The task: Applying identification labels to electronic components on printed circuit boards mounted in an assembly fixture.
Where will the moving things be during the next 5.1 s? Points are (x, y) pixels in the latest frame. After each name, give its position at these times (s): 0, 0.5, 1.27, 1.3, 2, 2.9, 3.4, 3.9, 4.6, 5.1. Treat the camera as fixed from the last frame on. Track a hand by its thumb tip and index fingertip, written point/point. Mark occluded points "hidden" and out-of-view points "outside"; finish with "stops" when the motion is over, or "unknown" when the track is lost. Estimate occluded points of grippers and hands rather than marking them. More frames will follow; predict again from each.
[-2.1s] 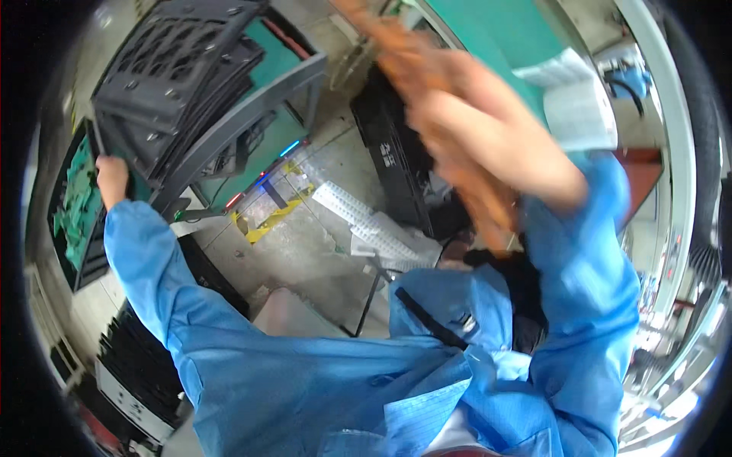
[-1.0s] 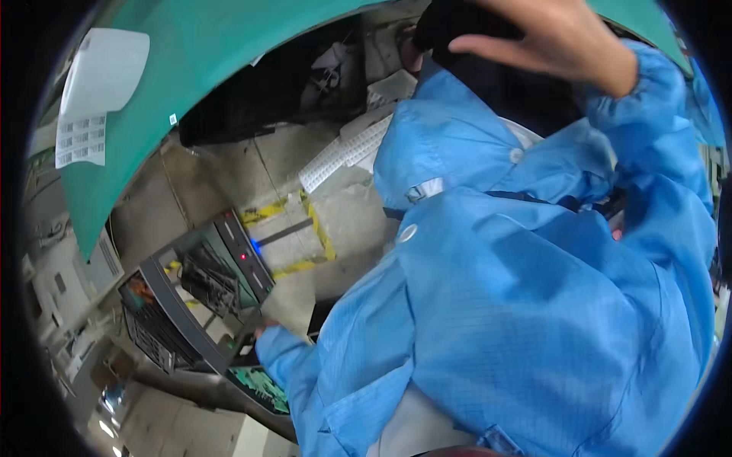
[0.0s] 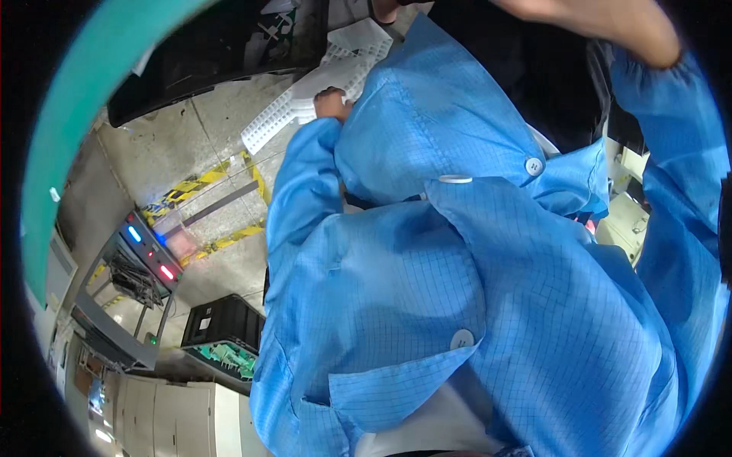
white QR label sheet: (320, 97) (350, 177) hidden hidden hidden hidden hidden hidden hidden hidden
left hand: (347, 103)/(344, 94) (345, 216)/(341, 205) unknown
right hand: outside (479, 147)/(493, 56) unknown

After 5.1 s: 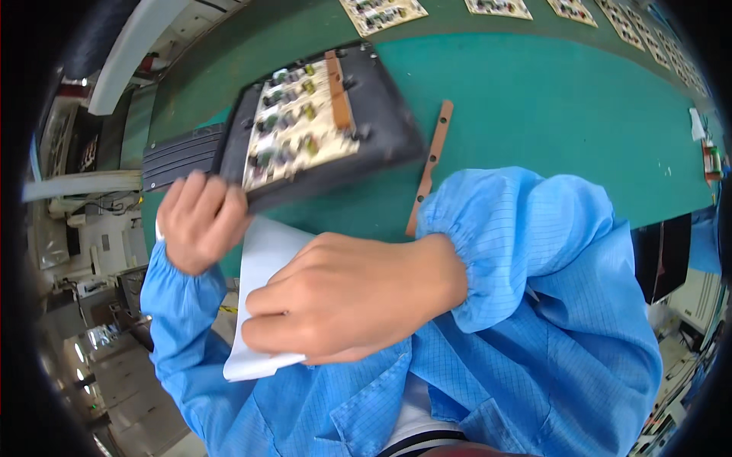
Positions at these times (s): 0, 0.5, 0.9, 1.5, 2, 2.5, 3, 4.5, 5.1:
white QR label sheet: (261, 286) (250, 386) (272, 370) (264, 381) (284, 200) (323, 204) (317, 208) (330, 217) (333, 218)
black board fixture: (318, 126) (312, 161) (342, 158) (366, 162) (417, 151) stops
cream circuit board panel: (297, 120) (306, 169) (330, 160) (361, 164) (410, 149) stops
brown notched clamp strip: (339, 91) (343, 148) (371, 158) (400, 157) (445, 84) stops
small white QR label: hidden hidden hidden hidden hidden (326, 142) (278, 129) hidden hidden
small white QR label: hidden hidden hidden hidden hidden hidden hidden (353, 96) (426, 70)
small white QR label: hidden hidden hidden hidden hidden hidden hidden (330, 70) (415, 41)
left hand: (237, 196)/(232, 195) (260, 277)/(266, 263) (260, 247)/(266, 247) (318, 263)/(312, 256) (273, 145)/(298, 145) (308, 152)/(304, 155) (320, 166)/(306, 178) stops
right hand: (308, 347)/(281, 330) (298, 365)/(283, 345) (309, 340)/(311, 327) (300, 344)/(320, 325) (293, 163)/(297, 147) (340, 155)/(347, 150) (316, 153)/(291, 128) (346, 87)/(290, 23) (421, 62)/(415, 20)

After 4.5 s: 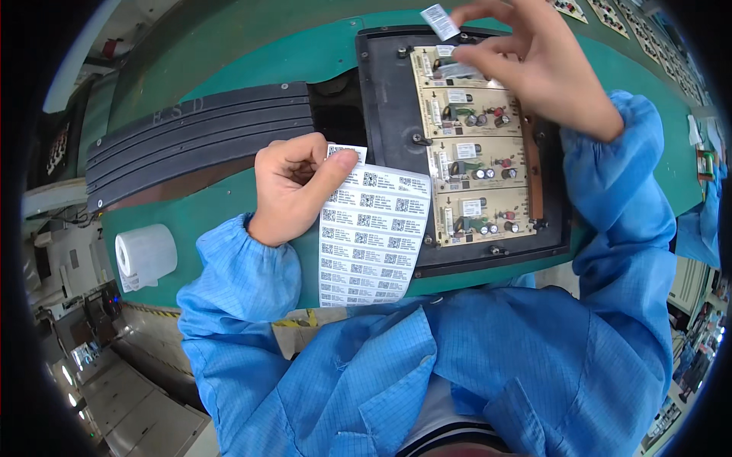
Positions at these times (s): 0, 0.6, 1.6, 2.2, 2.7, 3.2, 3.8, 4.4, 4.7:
small white QR label: hidden hidden hidden (435, 37) (455, 38) (467, 38) (460, 94) (494, 196) (496, 193)
small white QR label: (457, 70) (480, 53) (473, 53) hidden hidden (475, 52) stops
small white QR label: (439, 22) (476, 18) hidden (498, 95) (486, 97) stops
small white QR label: hidden hidden hidden (470, 49) (488, 69) (498, 81) (487, 145) stops
right hand: (442, 54)/outside (480, 44)/outside (486, 47)/outside (498, 68)/(462, 12) (488, 96)/(443, 49) (504, 110)/(496, 42) (496, 140)/(474, 93) (514, 198)/(519, 191) (512, 192)/(516, 180)

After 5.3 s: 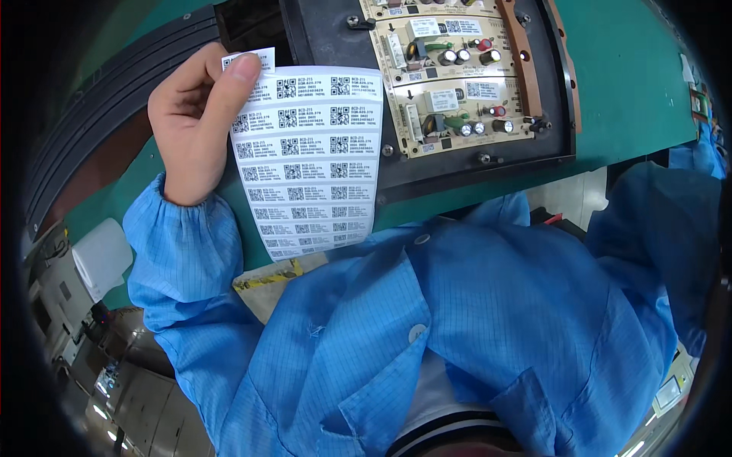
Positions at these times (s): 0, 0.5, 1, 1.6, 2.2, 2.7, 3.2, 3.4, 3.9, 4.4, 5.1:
brown notched clamp strip: (523, 48) (523, 48) (523, 48) (523, 48) (581, 35) (571, 17) stops
left hand: (254, 64)/(240, 99) (258, 82)/(233, 116) (243, 81)/(214, 120) (256, 80)/(233, 116) (267, 81)/(238, 117) (264, 80)/(233, 116) (259, 80)/(231, 119) (264, 75)/(238, 114) (259, 71)/(241, 110) (254, 70)/(239, 110) (242, 72)/(232, 110)
right hand: (468, 197)/(450, 124) (450, 191)/(418, 128) (466, 166)/(435, 107) unknown

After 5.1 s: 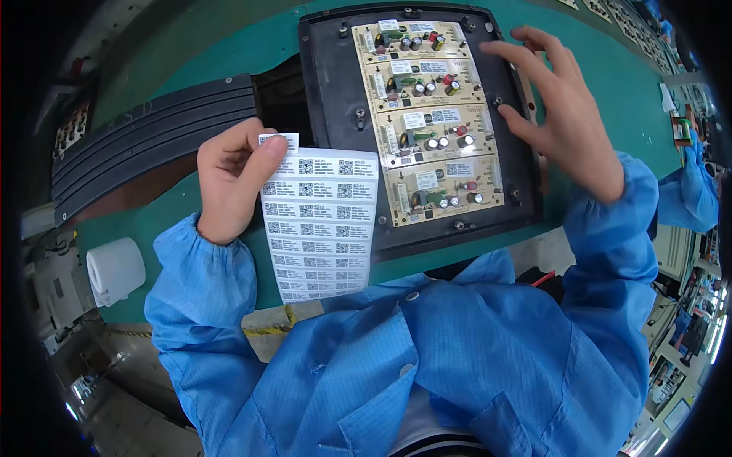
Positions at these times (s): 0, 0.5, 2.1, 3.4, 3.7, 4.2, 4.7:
white QR label sheet: (320, 219) (322, 227) (314, 248) (333, 384) (341, 389) outside (352, 235)
cream circuit board panel: (429, 117) (422, 107) outside stops
black fixture with circuit board panel: (71, 129) (71, 129) (75, 126) (119, 44) outside (407, 93) (383, 66)
left hand: (281, 141)/(268, 171) (311, 143)/(288, 171) (81, 116)/(80, 122) (86, 82)/(70, 96) unknown
right hand: (504, 107)/(492, 52) (434, 230)/(435, 184) (350, 242)/(361, 220) (390, 362)/(418, 348) (407, 363)/(417, 355) (459, 437)/(478, 410) (375, 200)/(372, 150)

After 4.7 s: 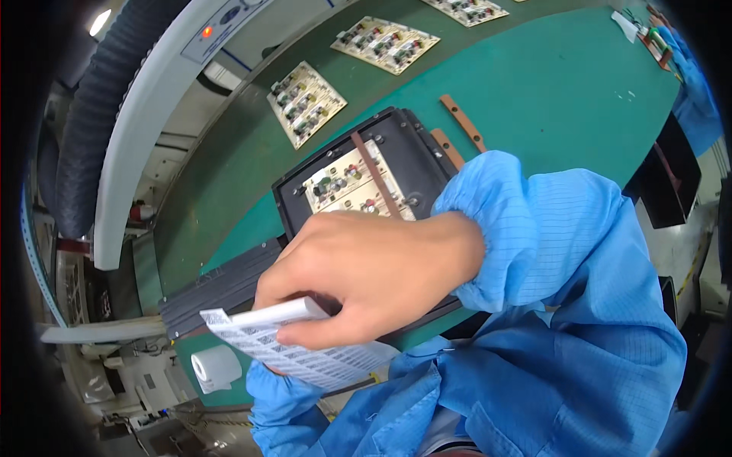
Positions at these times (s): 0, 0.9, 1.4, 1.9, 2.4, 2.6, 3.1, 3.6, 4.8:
white QR label sheet: (300, 345) (340, 327) (328, 316) (330, 318) (346, 324) (348, 322) (346, 323) stops
black fixture with circuit board panel: (360, 194) (368, 239) stops
small white QR label: hidden (305, 291) (294, 262) (269, 237) (237, 261) hidden hidden hidden hidden
small white QR label: hidden hidden (344, 265) (298, 255) (248, 247) hidden hidden hidden (336, 146)
small white QR label: hidden hidden hidden (324, 274) (274, 278) (296, 173) (330, 133) (328, 137) (364, 194)
small white QR label: hidden hidden hidden (301, 277) (283, 292) (317, 193) (349, 153) (345, 160) (337, 170)
left hand: (339, 316)/(342, 314) (321, 300)/(317, 300) (293, 286)/(297, 296) (302, 283)/(305, 300) (315, 287)/(315, 304) (320, 286)/(318, 303) (315, 285)/(314, 301) (313, 283)/(315, 299) (309, 286)/(314, 299)
right hand: (300, 334)/(310, 307) (321, 291)/(315, 281) (351, 274)/(307, 253) (331, 265)/(285, 235) (313, 272)/(245, 259) (329, 152)/(261, 151) (341, 146)/(302, 120) (344, 158)/(300, 125) (350, 164)/(304, 154)

